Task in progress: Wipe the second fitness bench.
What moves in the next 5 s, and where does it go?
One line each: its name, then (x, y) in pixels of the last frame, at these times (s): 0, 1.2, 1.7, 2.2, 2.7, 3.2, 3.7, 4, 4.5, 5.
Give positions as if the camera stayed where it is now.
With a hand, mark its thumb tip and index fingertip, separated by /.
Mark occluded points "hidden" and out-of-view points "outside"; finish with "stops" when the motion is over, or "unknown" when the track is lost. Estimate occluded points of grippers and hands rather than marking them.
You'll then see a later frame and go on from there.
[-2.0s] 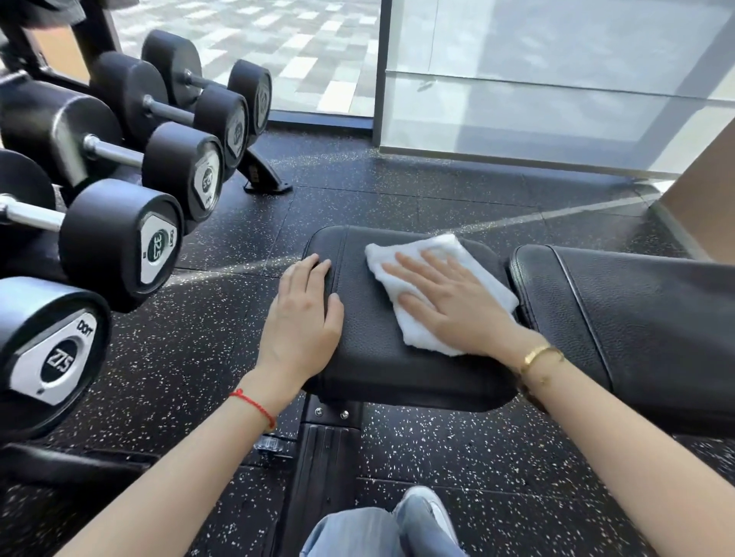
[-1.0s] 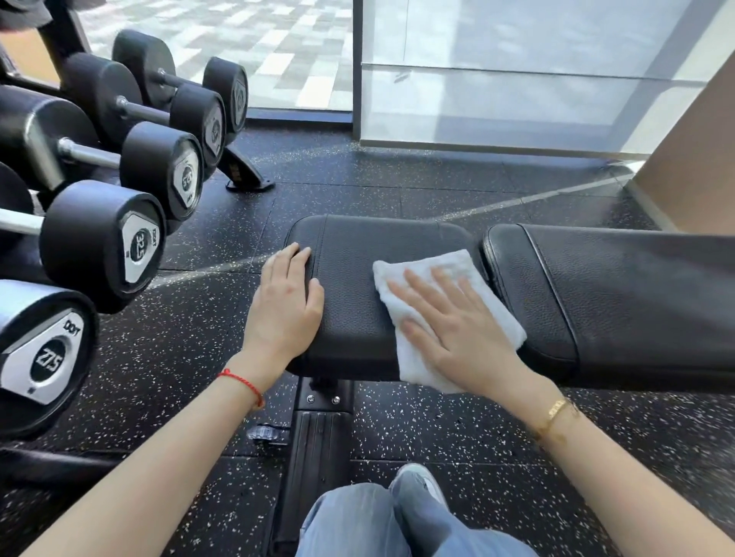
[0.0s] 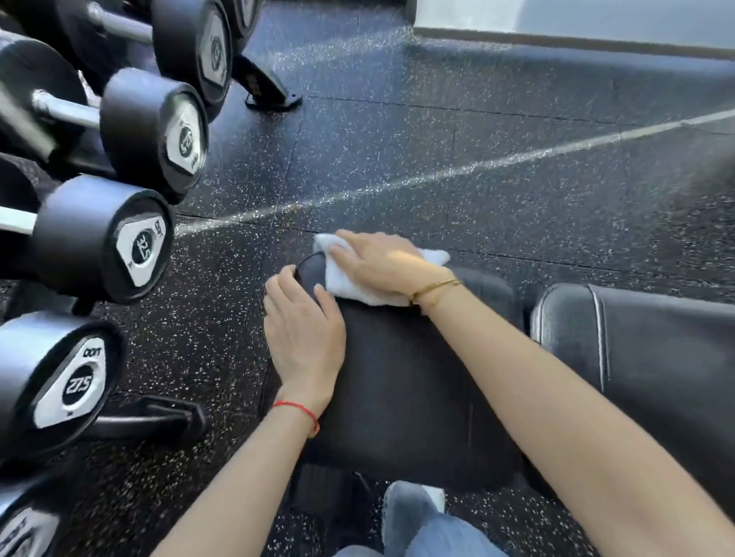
white towel: (373, 271) (384, 265) (377, 272) (489, 300) (446, 347) (453, 463) (450, 463) (392, 436) (401, 445) (434, 455)
left hand: (317, 289)/(292, 272) (324, 294)/(304, 268) (325, 292)/(303, 266) (326, 291)/(309, 260) (325, 299)/(321, 261) (298, 382)/(312, 350) stops
right hand: (333, 246)/(336, 251) (373, 266)/(352, 249) (347, 270)/(340, 267) (452, 294)/(433, 298) (393, 358)/(387, 303) (389, 469)/(405, 425) (385, 462)/(413, 433) (336, 448)/(350, 414) (337, 448)/(359, 414) (364, 458)/(400, 413)

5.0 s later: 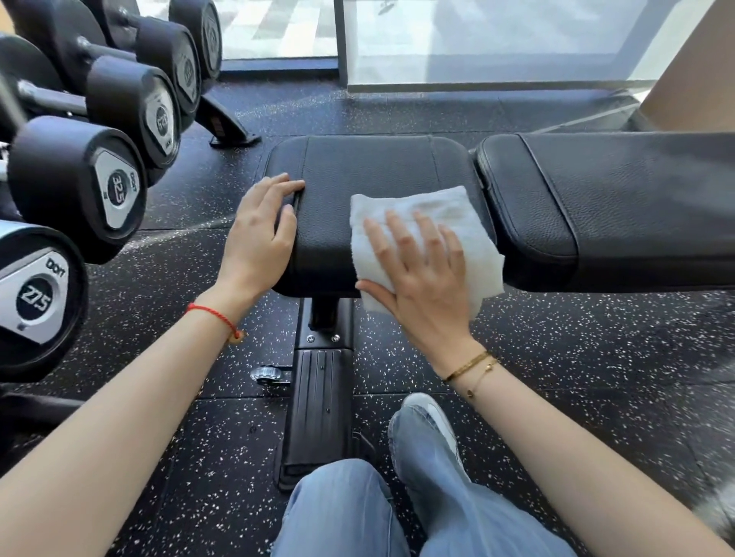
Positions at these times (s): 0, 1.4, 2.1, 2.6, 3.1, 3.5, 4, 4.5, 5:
white towel: (425, 249) (413, 165) (405, 240) (381, 252) (394, 248) (427, 186) (477, 181) (472, 195) (457, 217)
left hand: (285, 206)/(298, 184) (295, 204)/(299, 188) (290, 215)/(293, 184) (288, 217)/(293, 187) (289, 216)/(292, 185) (320, 203)/(304, 178) (337, 200)/(324, 165) stops
right hand: (361, 271)/(386, 221) (365, 155)/(358, 133) (355, 253)/(350, 209) (339, 301)/(336, 231) (342, 284)/(358, 225) (380, 173)/(380, 148) (439, 154)/(434, 137) (436, 169)/(420, 147) (427, 190)/(405, 167)

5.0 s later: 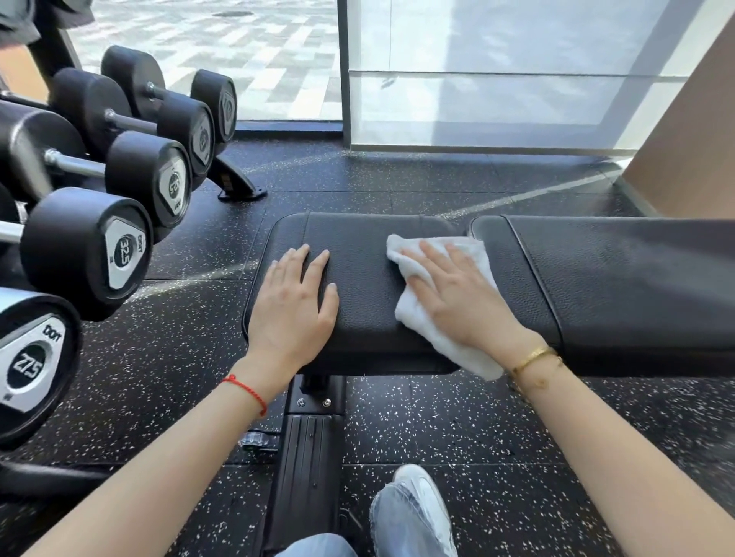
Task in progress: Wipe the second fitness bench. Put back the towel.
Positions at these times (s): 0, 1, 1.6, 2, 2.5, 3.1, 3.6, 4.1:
white towel: (446, 299) (431, 301) (438, 273) outside hidden hidden hidden hidden
left hand: (330, 284)/(321, 250) (331, 286)/(318, 255) (316, 248)/(317, 236) outside unknown
right hand: (417, 273)/(396, 249) (395, 288)/(390, 274) (399, 241)/(395, 239) outside unknown

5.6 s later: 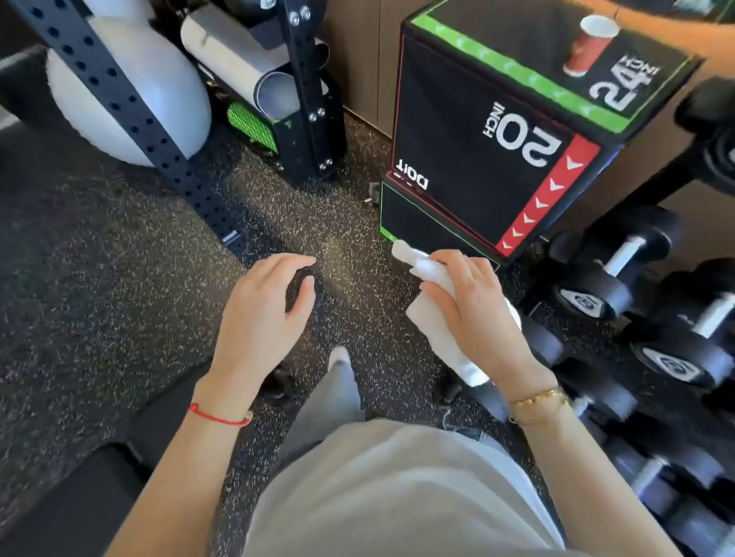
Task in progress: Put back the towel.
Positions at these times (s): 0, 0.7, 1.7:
white towel: (457, 312) (431, 94) (506, 24)
left hand: (307, 280)/(310, 264) (340, 42)/(347, 37) outside
right hand: (428, 285)/(434, 267) (421, 70)/(431, 66) (490, 11)/(503, 14)

